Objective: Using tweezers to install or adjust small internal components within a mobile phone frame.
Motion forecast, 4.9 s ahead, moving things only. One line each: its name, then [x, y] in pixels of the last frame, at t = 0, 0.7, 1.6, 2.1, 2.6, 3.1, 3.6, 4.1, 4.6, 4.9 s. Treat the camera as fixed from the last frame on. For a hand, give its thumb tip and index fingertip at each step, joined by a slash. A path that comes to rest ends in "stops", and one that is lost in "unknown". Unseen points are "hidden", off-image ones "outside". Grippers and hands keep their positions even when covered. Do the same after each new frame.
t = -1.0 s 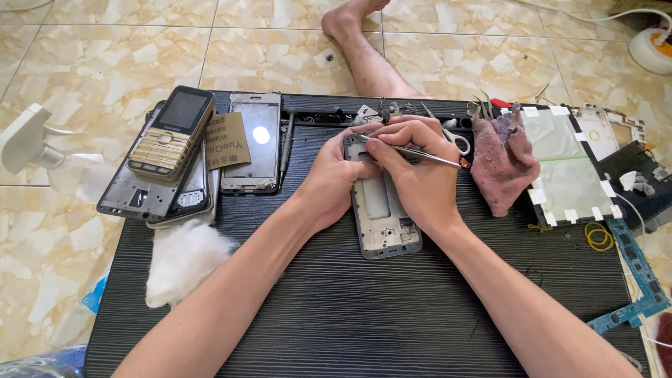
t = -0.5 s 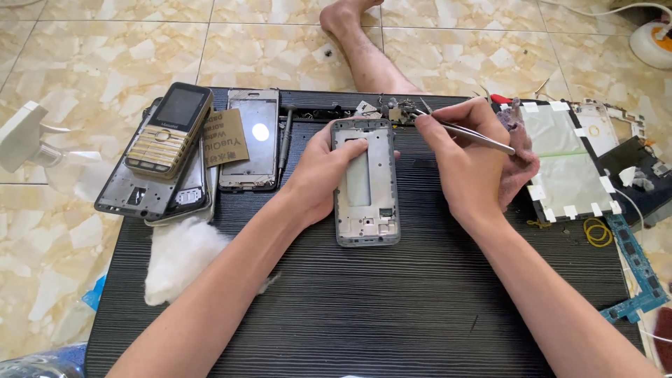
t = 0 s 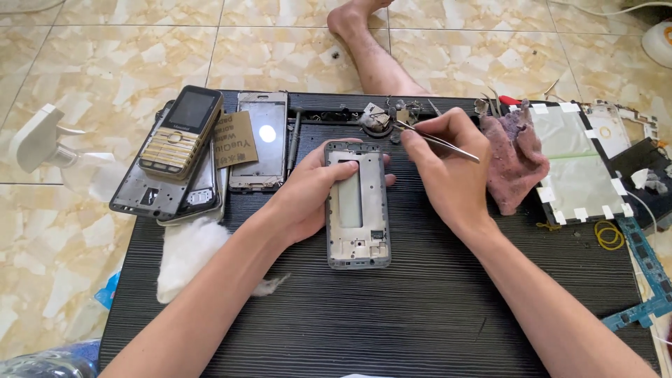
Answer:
gray metal phone frame: [357, 206] [359, 200] [366, 197] [357, 189] [357, 192] [356, 189] [363, 184] [364, 176] [364, 184] [351, 206]
metal tweezers: [439, 142] [433, 151] [439, 137] [412, 165] [292, 266] [293, 254] [313, 232] [326, 223] [311, 236] [373, 181]
small white cotton tuft: [269, 286] [269, 286] [269, 286] [269, 286] [251, 284] [249, 268] [264, 245] [273, 230] [268, 232] [303, 193]
left hand: [362, 163]/[371, 136] [362, 158]/[369, 135] [372, 153]/[358, 129] [368, 150]/[355, 130] [367, 160]/[357, 137] [365, 157]/[356, 138] [366, 159]/[355, 141] [364, 159]/[355, 141] [364, 158]/[355, 143] [352, 157]/[350, 139]
right hand: [407, 134]/[419, 130] [408, 148]/[414, 141] [410, 128]/[422, 122] [372, 182]/[384, 166] [264, 288]/[270, 275] [265, 262]/[286, 261] [284, 235]/[305, 240] [297, 225]/[313, 230] [285, 233]/[304, 236] [338, 189]/[351, 195]

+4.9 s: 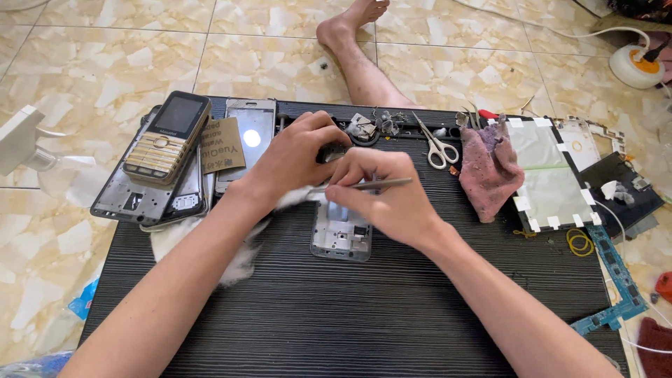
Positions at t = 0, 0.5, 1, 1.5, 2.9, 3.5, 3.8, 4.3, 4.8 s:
metal tweezers: [365, 186] [422, 133] [422, 143] [421, 137] [412, 146] [415, 144] stops
small white cotton tuft: [297, 196] [355, 113] [349, 132] [351, 136] [349, 132] [359, 131] [363, 134] [362, 130] [361, 129]
left hand: [345, 163]/[343, 145] [354, 129]/[360, 96] [348, 120]/[360, 109] [343, 119]/[356, 111] [342, 137]/[359, 110] [354, 138]/[352, 129] [361, 140]/[354, 118] [358, 139]/[364, 116] [356, 134]/[361, 125]
right hand: [331, 193]/[344, 199] [397, 122]/[411, 133] [391, 131]/[406, 142] [393, 121]/[406, 128] [387, 137]/[399, 147] [391, 135]/[402, 144] [394, 132]/[406, 142] [393, 127]/[404, 139] [394, 132]/[408, 142]

